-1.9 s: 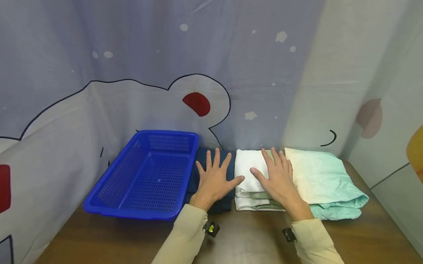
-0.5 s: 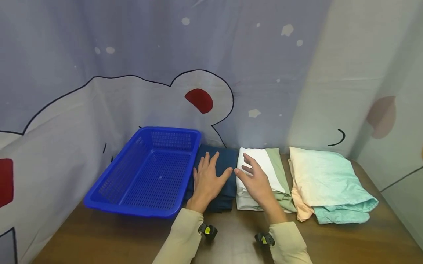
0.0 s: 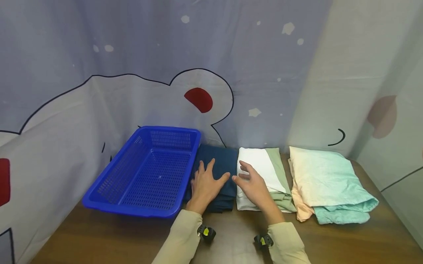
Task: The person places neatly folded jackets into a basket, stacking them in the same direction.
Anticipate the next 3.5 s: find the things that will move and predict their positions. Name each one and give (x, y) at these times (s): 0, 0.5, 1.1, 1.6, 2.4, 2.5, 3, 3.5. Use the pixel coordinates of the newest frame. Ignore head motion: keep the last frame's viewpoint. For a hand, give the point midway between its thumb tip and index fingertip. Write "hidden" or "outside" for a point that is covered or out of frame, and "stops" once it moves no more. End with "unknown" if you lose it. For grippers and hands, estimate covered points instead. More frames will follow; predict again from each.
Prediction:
folded navy blue jacket: (216, 177) (216, 177) (221, 181) (224, 180) (225, 176) (224, 176) (218, 172) (207, 167)
left hand: (219, 165) (216, 170) (210, 171) (211, 171) (214, 157) (215, 156) (212, 151) (204, 148)
right hand: (234, 167) (241, 171) (237, 172) (240, 168) (250, 161) (251, 160) (250, 155) (243, 154)

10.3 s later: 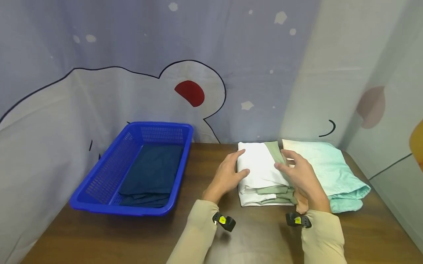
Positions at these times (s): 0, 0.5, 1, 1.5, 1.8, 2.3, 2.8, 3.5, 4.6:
folded white and green jacket: (264, 173) (264, 173) (257, 174) (254, 178) (252, 181) (253, 181) (253, 178) (254, 172) (245, 166)
left hand: (243, 159) (239, 165) (235, 165) (233, 168) (234, 167) (234, 167) (234, 162) (233, 156) (224, 151)
right hand: (275, 157) (274, 167) unknown

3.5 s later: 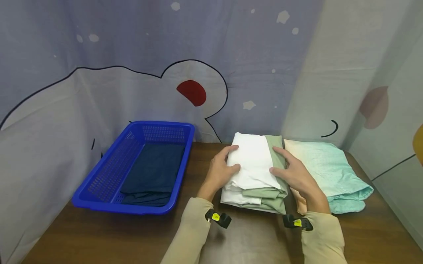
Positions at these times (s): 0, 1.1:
folded white and green jacket: (256, 172) (246, 166)
left hand: (235, 156) (225, 150)
right hand: (269, 157) (263, 150)

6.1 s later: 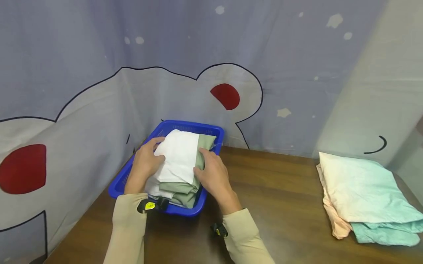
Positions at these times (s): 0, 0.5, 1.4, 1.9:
left hand: (161, 146) (160, 147) (165, 148) (175, 147)
right hand: (195, 158) (193, 160) (198, 156) (207, 157)

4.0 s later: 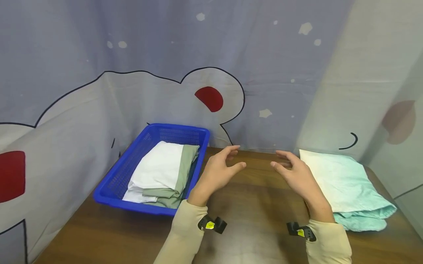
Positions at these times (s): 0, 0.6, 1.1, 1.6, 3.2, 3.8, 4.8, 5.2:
folded peach and mint gradient jacket: (342, 190) (342, 190) (342, 190) (342, 190) (313, 188) (305, 190) (292, 183) (289, 178)
left hand: (240, 154) (267, 156) (288, 164) (304, 177) (280, 177) (275, 174) (262, 166) (259, 160)
right hand: (270, 155) (298, 162) (328, 164) (350, 173) unknown

